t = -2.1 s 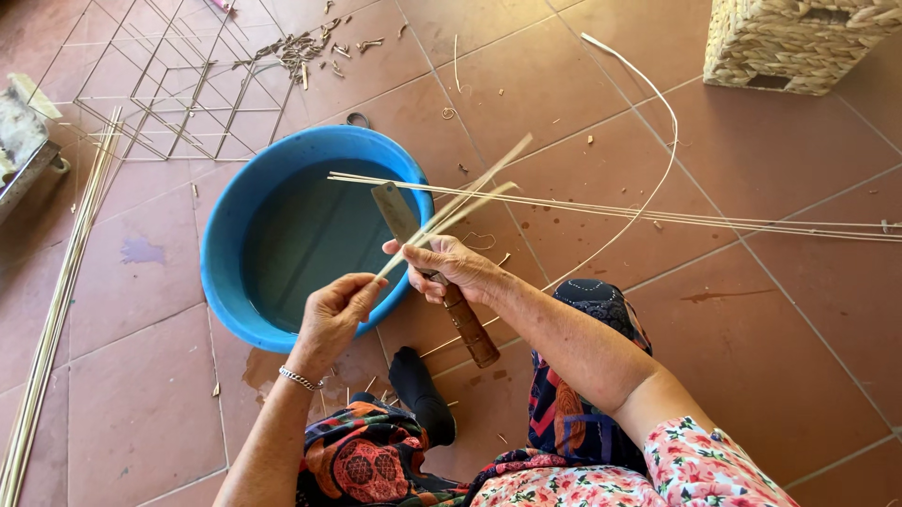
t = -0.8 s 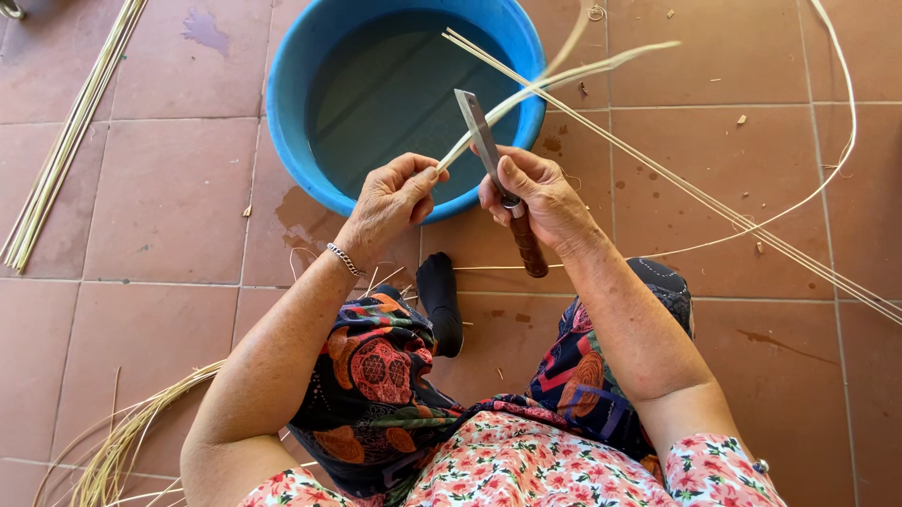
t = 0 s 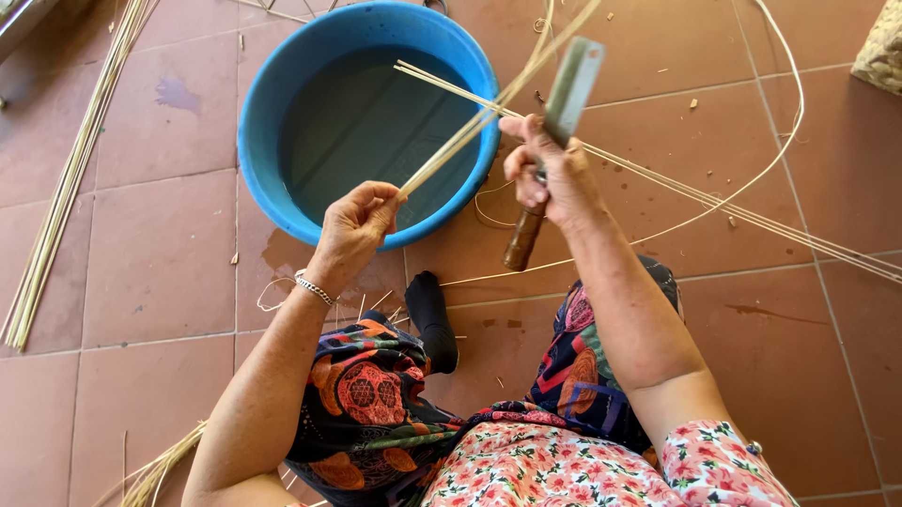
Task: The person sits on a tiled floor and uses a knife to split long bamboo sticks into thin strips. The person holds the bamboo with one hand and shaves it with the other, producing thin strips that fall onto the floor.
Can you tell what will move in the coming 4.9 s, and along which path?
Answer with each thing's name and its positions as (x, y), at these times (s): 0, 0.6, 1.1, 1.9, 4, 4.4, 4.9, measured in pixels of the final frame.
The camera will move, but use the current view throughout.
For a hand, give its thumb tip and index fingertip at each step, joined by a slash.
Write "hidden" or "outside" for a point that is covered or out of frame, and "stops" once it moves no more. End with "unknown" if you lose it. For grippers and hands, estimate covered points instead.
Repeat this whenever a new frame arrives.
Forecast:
cleaver knife with wooden handle: (550, 155) (489, 191) (504, 180) (509, 170) (556, 172) (569, 175) (612, 179)
split bamboo strip: (416, 180) (446, 192) (386, 209) (417, 262) hidden (289, 404) hidden
left hand: (395, 202)/(402, 200) (431, 208)/(434, 209) (390, 210)/(394, 202) (415, 247)/(418, 239) unknown
right hand: (540, 116)/(511, 125) (460, 180)/(454, 194) (476, 172)/(471, 155) (483, 151)/(467, 158) (534, 134)/(531, 142) (550, 140)/(547, 150) (608, 144)/(588, 166)

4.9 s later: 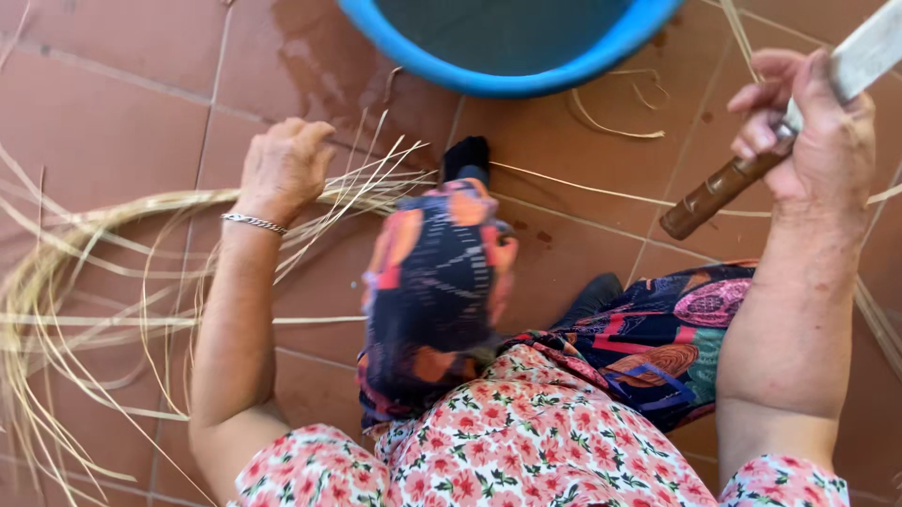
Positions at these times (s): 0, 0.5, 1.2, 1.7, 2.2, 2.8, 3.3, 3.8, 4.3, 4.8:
cleaver knife with wooden handle: (796, 124) (876, 238) (824, 132) (792, 157) (796, 158) (870, 150) (803, 131) (788, 141) (880, 138) (893, 122)
long curved bamboo strip: (648, 199) (648, 199) (786, 123) outside (892, 110) (880, 103) (877, 67) (875, 83) (876, 90) (897, 72)
left hand: (332, 152)/(331, 135) (569, 153)/(572, 139) (691, 124)/(695, 112) (748, 49)/(754, 51) (684, 102)/(694, 100) (610, 80)/(614, 84) (713, 88)/(703, 88) (715, 106)/(706, 111) (626, 99)/(617, 107) (689, 61)/(678, 65)
right hand: (831, 73)/(777, 90) outside (812, 123)/(817, 93) (824, 129)/(822, 68) (817, 127)/(815, 115) outside (824, 105)/(834, 78) (808, 115)/(803, 101) outside outside

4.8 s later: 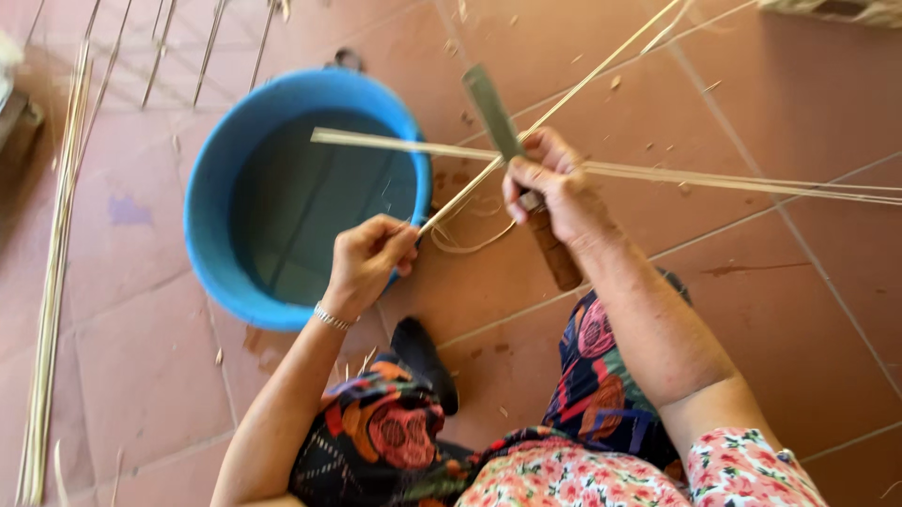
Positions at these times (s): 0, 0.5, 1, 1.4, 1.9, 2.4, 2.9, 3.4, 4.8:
cleaver knife with wooden handle: (521, 180) (482, 263) (490, 221) (499, 202) (534, 175) (481, 221) (504, 189) (480, 216) (514, 189)
long curved bamboo strip: (496, 165) (463, 228) (487, 180) (475, 188) (493, 175) (460, 210) (464, 200) (454, 229) (455, 228)
left hand: (412, 231)/(415, 233) (415, 222)/(417, 227) (441, 236)/(452, 228) (417, 246)/(420, 248) (377, 283)/(383, 284) (422, 253)/(427, 260) (403, 275)/(404, 288) (435, 265)/(448, 251) (401, 280)/(408, 286)
right hand: (514, 159)/(517, 151) (469, 258)/(465, 251) (478, 204)/(476, 194) (489, 189)/(486, 183) (528, 158)/(528, 151) (473, 209)/(471, 192) (501, 180)/(502, 162) (477, 208)/(478, 192) (517, 186)/(507, 184)

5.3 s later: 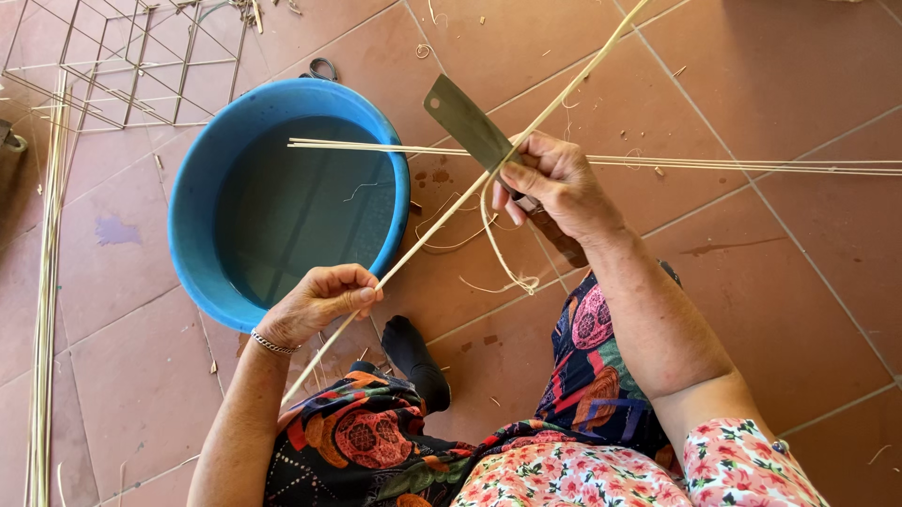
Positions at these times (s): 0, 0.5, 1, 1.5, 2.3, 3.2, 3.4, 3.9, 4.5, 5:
cleaver knife with wooden handle: (507, 172) (460, 229) (516, 167) (570, 141) (611, 136) (542, 165) (539, 167) (545, 161) (526, 167) (526, 194)
long curved bamboo strip: (430, 232) (415, 263) (396, 263) (382, 276) (369, 324) (344, 308) (345, 307) (348, 301) (359, 312) (368, 283)
left hand: (376, 294)/(385, 295) (424, 254)/(431, 258) (392, 271)/(396, 277) (379, 282)/(384, 287) (426, 241)/(433, 242) (429, 250)/(435, 245) (425, 247)/(437, 235) (417, 231)/(432, 217) (426, 234)/(440, 221) (424, 240)/(435, 219)
right hand: (505, 166)/(496, 170) (459, 224)/(450, 219) (518, 157)/(505, 152) (565, 126)/(544, 124) (642, 80)/(596, 85) (518, 158)/(498, 169) (521, 154)/(506, 172) (526, 146)/(514, 165) (482, 165)/(478, 170) (509, 168)/(492, 181)

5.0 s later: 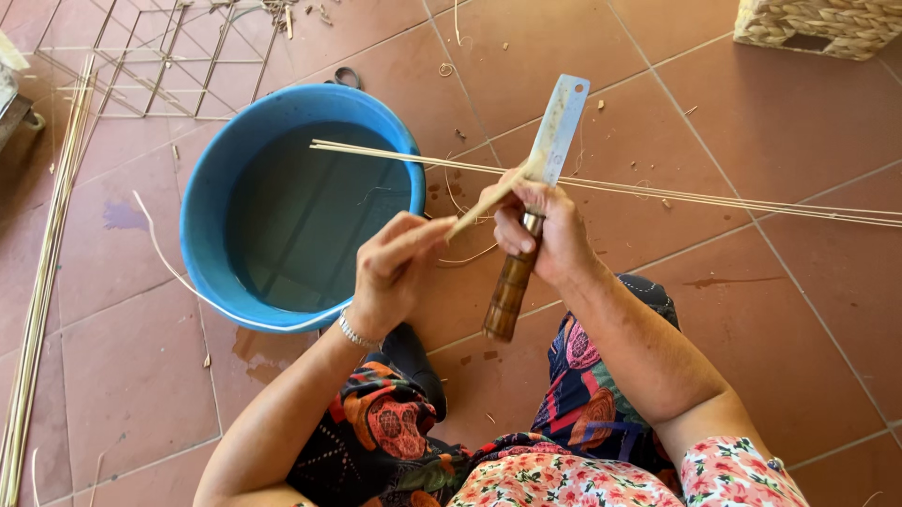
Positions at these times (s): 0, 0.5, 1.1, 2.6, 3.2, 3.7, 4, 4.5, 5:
cleaver knife with wooden handle: (536, 207) (595, 292) (607, 224) (513, 234) (499, 224) (496, 207) (496, 204) (505, 194) (496, 222)
long curved bamboo strip: (381, 282) (447, 398) (470, 360) (439, 260) (440, 256) (419, 256) (423, 250) (406, 241) (446, 239)
left hand: (437, 244)/(450, 224) (465, 430)/(472, 423) (447, 360)/(446, 337) (433, 268)/(434, 261) (424, 265)/(431, 259) (416, 263)/(417, 261) (413, 262)/(416, 259) (400, 251)/(405, 245) (438, 245)/(437, 246)
right hand: (521, 182)/(504, 193) (560, 330)/(540, 334) (582, 222)/(560, 237) (463, 238)/(456, 235) (472, 210)/(467, 223) (469, 188)/(468, 193) (471, 185)/(472, 189) (485, 171)/(468, 181) (467, 207)/(462, 215)

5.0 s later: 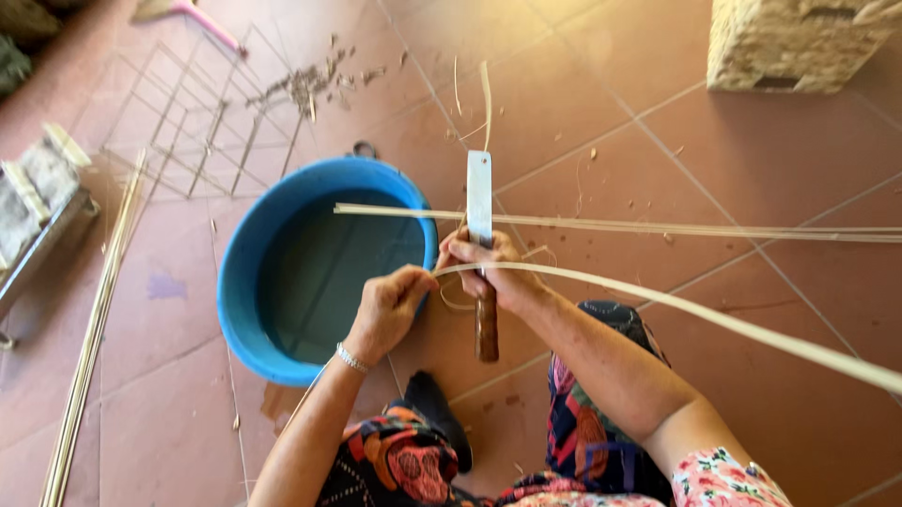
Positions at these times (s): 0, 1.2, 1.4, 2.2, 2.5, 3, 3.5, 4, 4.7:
cleaver knife with wooden handle: (482, 253) (568, 312) (551, 255) (519, 210) (518, 203) (528, 193) (536, 194) (502, 223) (480, 243)
long curved bamboo strip: (437, 272) (466, 463) (435, 393) (431, 343) (425, 315) (434, 307) (425, 293) (411, 270) (434, 281)
left hand: (430, 278)/(429, 278) (395, 406)/(381, 394) (422, 375)/(416, 358) (425, 346)/(417, 334) (420, 317)/(414, 311) (425, 316)/(424, 310) (418, 308)/(419, 305) (412, 280)/(408, 275) (434, 288)/(430, 283)
right hand: (455, 241)/(451, 249) (542, 364)/(524, 377) (527, 265)/(508, 277) (498, 201)/(489, 211) (495, 186)/(489, 195) (505, 175)/(500, 180) (516, 174)/(512, 177) (473, 225)/(454, 219) (454, 230)/(454, 240)

